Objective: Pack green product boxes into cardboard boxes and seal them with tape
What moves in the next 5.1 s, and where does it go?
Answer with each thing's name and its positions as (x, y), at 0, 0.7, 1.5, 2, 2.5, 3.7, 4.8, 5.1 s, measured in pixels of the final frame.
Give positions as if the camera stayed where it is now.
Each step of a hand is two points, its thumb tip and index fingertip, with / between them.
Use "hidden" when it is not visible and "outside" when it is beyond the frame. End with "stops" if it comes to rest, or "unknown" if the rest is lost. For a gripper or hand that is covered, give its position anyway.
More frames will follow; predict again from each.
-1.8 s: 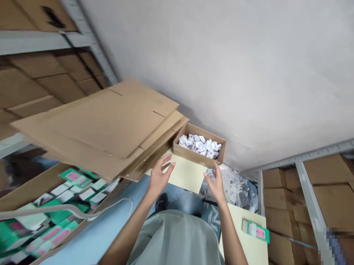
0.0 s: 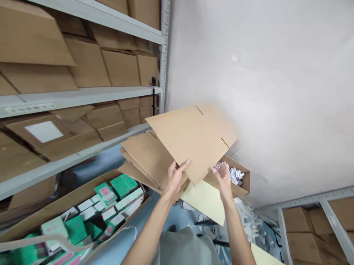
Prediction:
brown cardboard box: (192, 140) outside outside outside outside outside outside outside
left hand: (190, 161)/(187, 158) (278, 237)/(266, 224) outside outside unknown
right hand: (216, 169)/(223, 160) outside unknown

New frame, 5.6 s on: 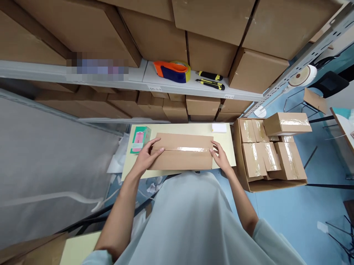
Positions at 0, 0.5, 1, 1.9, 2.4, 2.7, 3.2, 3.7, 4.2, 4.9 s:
brown cardboard box: (184, 152) (181, 149) (177, 150) (179, 150) (179, 147) (175, 145) (179, 144) (179, 141) (178, 140) (181, 142)
left hand: (164, 148)/(160, 140) (164, 148)/(160, 141) (165, 147)/(157, 136) (165, 148)/(156, 136) (163, 146)/(150, 134) (159, 143)/(147, 131) (163, 143)/(153, 132) (166, 140)/(156, 129) stops
right hand: (211, 149)/(210, 141) (210, 146)/(214, 139) (206, 145)/(213, 137) (205, 148)/(210, 137) (207, 142)/(213, 133) (202, 139)/(207, 132) (205, 140)/(211, 134) (206, 137)/(211, 130) (205, 136)/(210, 130) (208, 137)/(212, 131)

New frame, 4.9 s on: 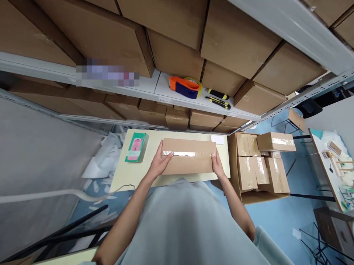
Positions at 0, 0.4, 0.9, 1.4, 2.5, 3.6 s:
orange and blue tape dispenser: (185, 87) (185, 87) (185, 87) (180, 85) (195, 150) (200, 163)
left hand: (173, 151)/(162, 139) (171, 140)/(163, 126) (182, 97)/(179, 85) (177, 104)/(177, 95) (185, 171)/(194, 163) (179, 179)/(187, 169)
right hand: (214, 153)/(215, 145) (213, 145)/(215, 135) (189, 96)/(187, 87) (181, 93)/(182, 85) (194, 162)/(187, 159) (201, 177)/(201, 174)

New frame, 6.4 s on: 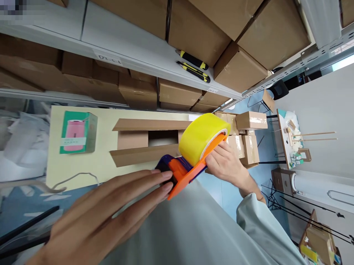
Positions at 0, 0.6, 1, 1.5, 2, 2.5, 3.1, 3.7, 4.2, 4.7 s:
orange and blue tape dispenser: (194, 155) (187, 151) (185, 149) (187, 151) (187, 154) (176, 158) (156, 164) (159, 158) (152, 132) (152, 133)
right hand: (201, 158)/(195, 162) (194, 158)/(188, 161) (195, 155)/(190, 160) (196, 155)/(193, 158) (196, 158)/(192, 161) (185, 168)/(182, 165) (164, 183)/(177, 172) (157, 170)/(172, 164) (143, 140)/(171, 136) (144, 139)/(170, 136)

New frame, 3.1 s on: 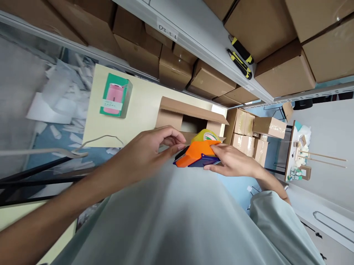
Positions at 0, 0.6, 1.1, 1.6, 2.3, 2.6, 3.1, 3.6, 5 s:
brown cardboard box: (188, 124) (188, 124) (188, 124) (188, 124) (188, 124) (188, 124) (181, 123) (186, 124) (197, 124)
orange and blue tape dispenser: (199, 150) (198, 144) (193, 116) (188, 117) (182, 120) (178, 118) (181, 122) (184, 124) (244, 133)
left hand: (188, 145)/(182, 146) (146, 128)/(150, 134) (139, 117)/(143, 121) (147, 115)/(147, 117) (148, 116)/(147, 117) (151, 119)/(151, 119) (152, 121)/(149, 111) (170, 134)/(155, 107) (193, 138)/(175, 106)
right hand: (202, 169)/(211, 162) (207, 159)/(211, 154) (199, 127)/(215, 128) (193, 125)/(209, 126) (181, 126)/(200, 131) (178, 126)/(199, 130) (179, 128)/(201, 131) (180, 131)/(202, 131) (239, 138)/(244, 137)

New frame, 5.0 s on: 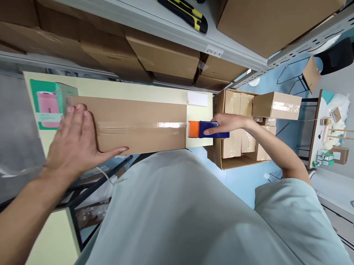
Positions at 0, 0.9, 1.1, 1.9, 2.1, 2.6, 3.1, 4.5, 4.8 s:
brown cardboard box: (136, 127) (135, 126) (135, 127) (124, 129) (124, 129) (124, 129) (130, 127) (146, 123) (150, 122)
orange and blue tape dispenser: (207, 130) (202, 125) (204, 121) outside outside outside outside stops
left hand: (128, 150)/(90, 107) (129, 148)/(95, 107) (127, 148)/(95, 109) (113, 80)/(77, 9) (51, 1)/outside (1, 31)/outside (101, 142)/(73, 111) (115, 127)/(71, 103) (95, 120)/(85, 104)
right hand: (203, 138)/(219, 133) (195, 129)/(206, 129) (194, 127)/(202, 127) (74, 9)/(116, 23) outside outside (169, 127)/(186, 105) (158, 121)/(192, 107) (171, 119)/(192, 106)

